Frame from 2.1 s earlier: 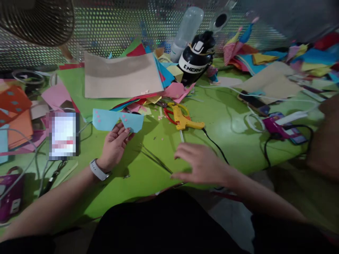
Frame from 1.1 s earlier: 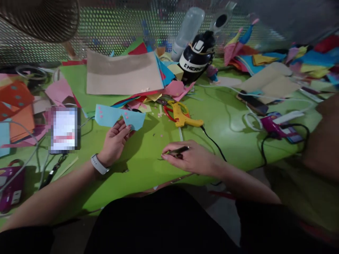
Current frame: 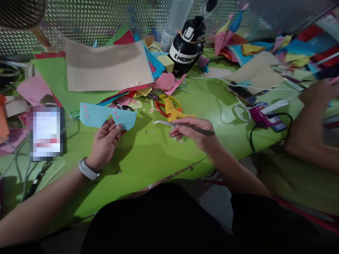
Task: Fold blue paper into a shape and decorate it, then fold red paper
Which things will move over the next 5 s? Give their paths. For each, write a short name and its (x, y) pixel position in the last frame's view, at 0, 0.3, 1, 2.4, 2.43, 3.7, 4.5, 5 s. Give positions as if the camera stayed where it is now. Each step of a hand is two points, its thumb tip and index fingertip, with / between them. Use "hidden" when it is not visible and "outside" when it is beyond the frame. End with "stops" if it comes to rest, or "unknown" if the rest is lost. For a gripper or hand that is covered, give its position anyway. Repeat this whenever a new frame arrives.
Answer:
folded light blue paper with pink dots: (108, 116) (108, 115) (108, 115) (110, 114) (110, 115) (111, 115) (115, 119) (115, 118)
metal tweezers: (179, 125) (181, 126) (182, 125) (178, 126) (179, 126) (180, 126) (155, 116) (155, 117)
tiny pink paper cutout: (154, 131) (154, 131) (154, 131) (154, 131) (154, 131) (155, 131) (124, 128) (123, 126)
right hand: (176, 129)/(170, 123) (176, 127)/(170, 125) (176, 129)/(172, 119) (171, 129)/(170, 125) (172, 129)/(170, 125) (173, 127)/(170, 115) (146, 119)/(143, 105) (146, 119)/(144, 108)

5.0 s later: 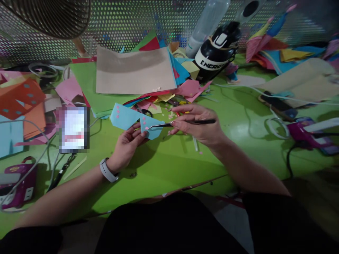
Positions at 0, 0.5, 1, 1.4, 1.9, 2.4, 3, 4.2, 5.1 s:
folded light blue paper with pink dots: (137, 120) (137, 120) (137, 120) (137, 119) (138, 120) (138, 120) (138, 122) (144, 130) (146, 130)
metal tweezers: (181, 123) (180, 129) (180, 129) (179, 129) (180, 129) (179, 129) (179, 129) (175, 128) (176, 125)
left hand: (148, 133)/(145, 124) (148, 133)/(146, 123) (149, 134)/(146, 124) (148, 133)/(146, 123) (149, 134)/(145, 124) (148, 134)/(146, 124) (148, 136)/(145, 127) (156, 142)/(156, 133) (155, 143)/(154, 134)
right hand: (171, 125)/(169, 113) (171, 131)/(171, 121) (172, 131)/(172, 122) (170, 130)/(171, 123) (172, 129)/(172, 123) (170, 128)/(170, 122) (172, 128)/(173, 123) (163, 136)/(160, 128) (165, 135)/(162, 127)

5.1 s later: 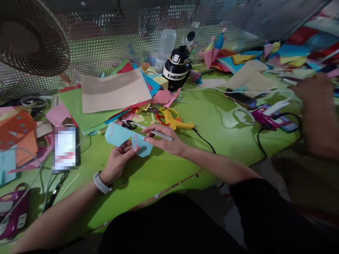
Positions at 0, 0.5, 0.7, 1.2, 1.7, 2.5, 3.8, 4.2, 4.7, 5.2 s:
folded light blue paper with pink dots: (129, 139) (128, 142) (127, 142) (135, 133) (140, 131) (136, 126) (135, 60) (139, 58) (140, 63) (139, 69)
metal tweezers: (153, 131) (152, 136) (150, 136) (160, 124) (162, 119) (165, 119) (157, 65) (159, 65) (160, 65) (157, 62)
left hand: (138, 149)/(139, 142) (138, 147)/(138, 144) (138, 149)/(138, 144) (119, 134)/(120, 133) (127, 139)/(120, 125) (123, 138)/(114, 125) (124, 139)/(127, 149) (124, 139)/(129, 143) (124, 138)/(130, 142) (127, 141)/(131, 143)
right hand: (145, 141)/(141, 134) (145, 144)/(141, 138) (145, 144)/(140, 139) (151, 132)/(149, 125) (153, 125)/(151, 119) (153, 124)/(155, 115) (147, 66)/(152, 60) (150, 63)/(154, 58) (151, 65)/(154, 59) (148, 64)/(151, 56)

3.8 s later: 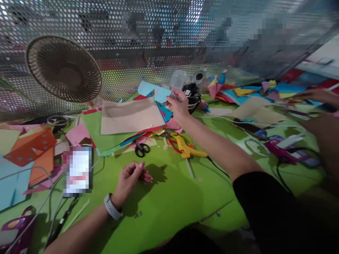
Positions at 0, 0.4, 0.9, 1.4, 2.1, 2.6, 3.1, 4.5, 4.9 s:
folded light blue paper with pink dots: (155, 91) (157, 89) (157, 92) (157, 97) (157, 97) (140, 121) (129, 146) (190, 119) (188, 121)
metal tweezers: (175, 97) (176, 95) (176, 96) (175, 94) (159, 187) (152, 195) stops
left hand: (145, 164)/(145, 173) (144, 163)/(147, 168) (144, 163)/(148, 167) (147, 166)/(149, 168) (129, 155)/(132, 165) (126, 149)/(130, 157) (130, 149)/(131, 151) (138, 156)/(141, 156) (138, 156)/(141, 156)
right hand: (165, 97)/(169, 92) (167, 93)/(170, 89) (167, 95)/(170, 90) (166, 95)/(168, 88) (158, 171)/(145, 173) (144, 136)/(140, 136) (149, 162)/(141, 162) (195, 120)/(192, 118) (190, 120)/(187, 120)

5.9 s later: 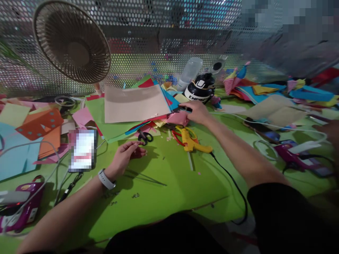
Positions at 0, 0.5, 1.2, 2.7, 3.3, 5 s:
red paper sheet: hidden hidden hidden hidden (117, 107) (117, 123)
stack of colored paper with beige top sheet: (135, 104) (135, 104) (135, 104) (134, 105) (151, 96) (139, 98)
left hand: (139, 142)/(142, 143) (130, 138)/(131, 135) (129, 137)/(127, 132) (140, 143)/(140, 148) (132, 134)/(131, 135) (130, 127)/(129, 121)
right hand: (181, 112)/(177, 107) (180, 108)/(176, 108) (156, 120)/(155, 118) (130, 126)/(128, 128) (135, 107)/(137, 110) (139, 117)/(137, 119)

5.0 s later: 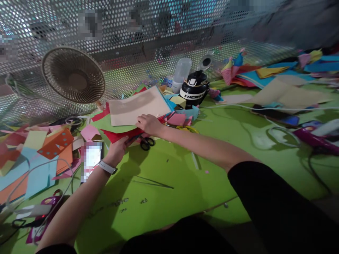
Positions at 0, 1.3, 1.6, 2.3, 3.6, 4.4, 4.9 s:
red paper sheet: (119, 134) hidden (155, 208) (147, 218) (156, 200) (155, 181) hidden
stack of colored paper with beige top sheet: (137, 108) (142, 114) stops

